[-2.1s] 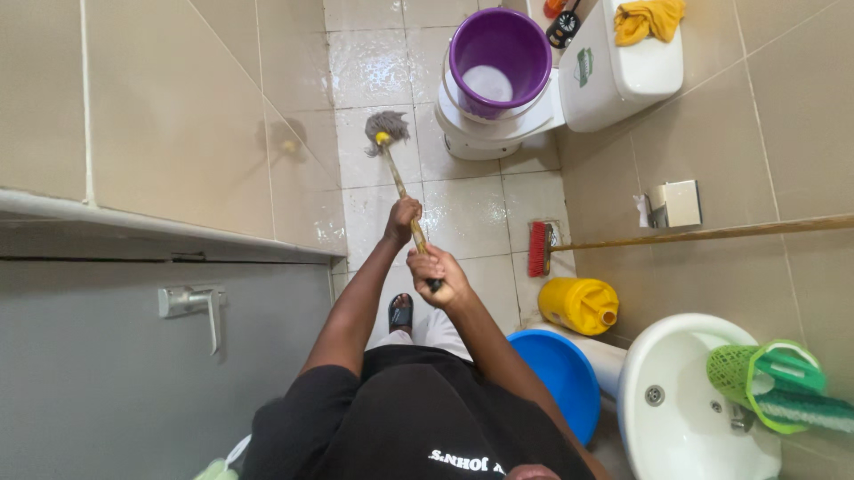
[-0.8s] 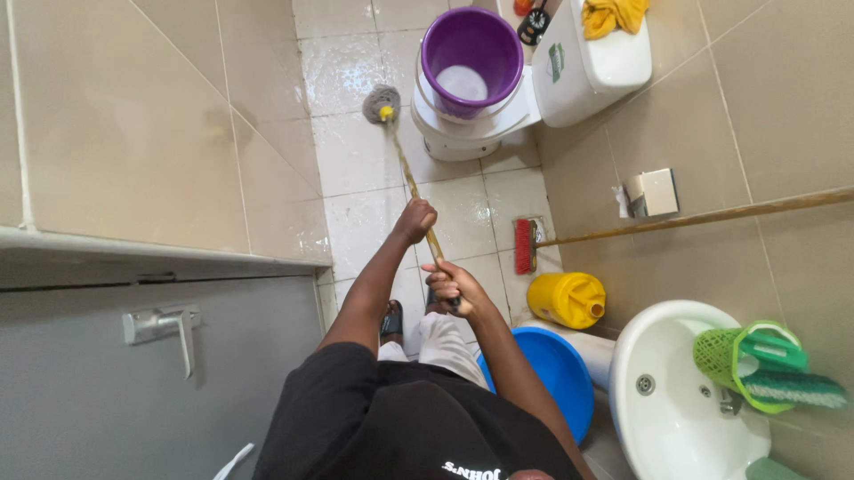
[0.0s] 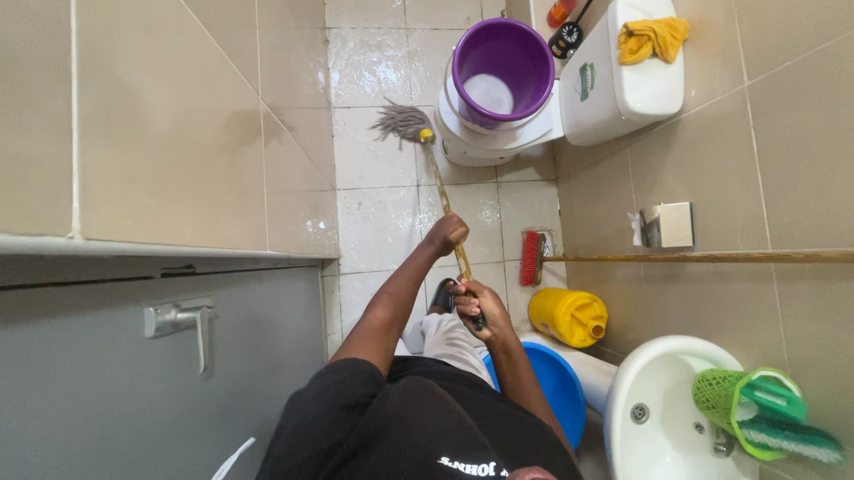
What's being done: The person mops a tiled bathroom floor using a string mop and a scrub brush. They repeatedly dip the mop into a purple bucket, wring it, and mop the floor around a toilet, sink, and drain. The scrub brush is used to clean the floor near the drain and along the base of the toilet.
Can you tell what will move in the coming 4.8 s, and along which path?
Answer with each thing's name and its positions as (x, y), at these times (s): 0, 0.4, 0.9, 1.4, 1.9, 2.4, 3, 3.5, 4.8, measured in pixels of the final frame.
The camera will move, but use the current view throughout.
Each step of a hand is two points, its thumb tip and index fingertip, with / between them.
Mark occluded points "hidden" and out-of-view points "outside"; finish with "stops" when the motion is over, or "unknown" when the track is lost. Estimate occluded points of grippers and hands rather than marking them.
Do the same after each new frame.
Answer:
string mop with wooden handle: (443, 197) (391, 201) (439, 198) (390, 225) (458, 246) (419, 273) (465, 272) (457, 266) (527, 268)
left hand: (466, 233)/(457, 239) (429, 227)/(424, 233) (461, 230)/(454, 232) (429, 250)/(425, 255) (487, 265)/(481, 267) (466, 270)/(465, 282) (515, 285)/(511, 286) (485, 284)/(477, 292) (535, 295)/(529, 303)
right hand: (465, 277)/(459, 279) (450, 268)/(439, 269) (453, 263)/(458, 276) (451, 289)/(456, 298) (534, 320)/(526, 328) (555, 376)/(531, 343) (624, 337)/(606, 321) (537, 376)/(537, 392) (585, 380)/(586, 389)

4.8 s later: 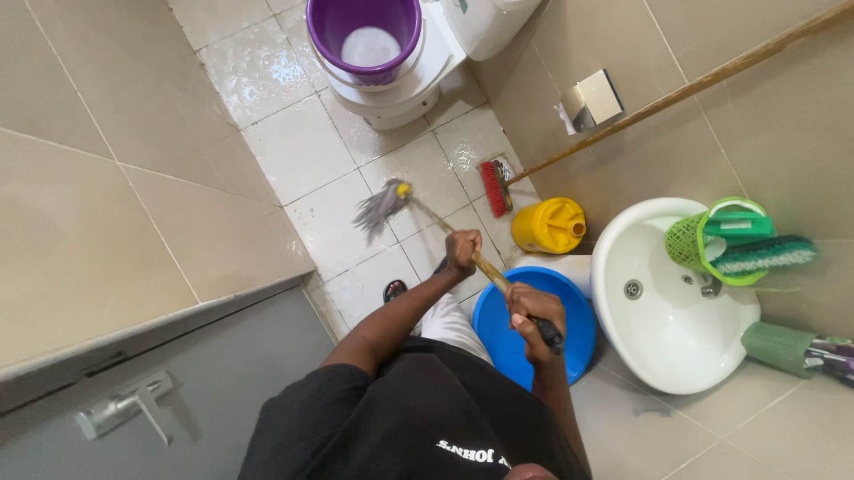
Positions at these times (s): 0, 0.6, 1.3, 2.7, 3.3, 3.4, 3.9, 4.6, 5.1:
string mop with wooden handle: (443, 224) (466, 247) (490, 173) (523, 90) (531, 90) (526, 83) (518, 85) (521, 80) (534, 89)
left hand: (473, 241)/(472, 249) (505, 274)/(499, 275) (494, 221)/(511, 213) (553, 181)/(558, 168) (568, 177)/(570, 162) (556, 162)/(561, 148) (532, 162)/(519, 162) (536, 147)/(538, 140) (542, 187)/(541, 180)
right hand: (514, 319)/(522, 324) (570, 338)/(563, 344) (540, 270)/(534, 275) (592, 195)/(587, 193) (617, 182)/(608, 185) (597, 170)/(592, 169) (529, 183)/(528, 185) (547, 146)/(542, 149) (580, 190)/(573, 192)

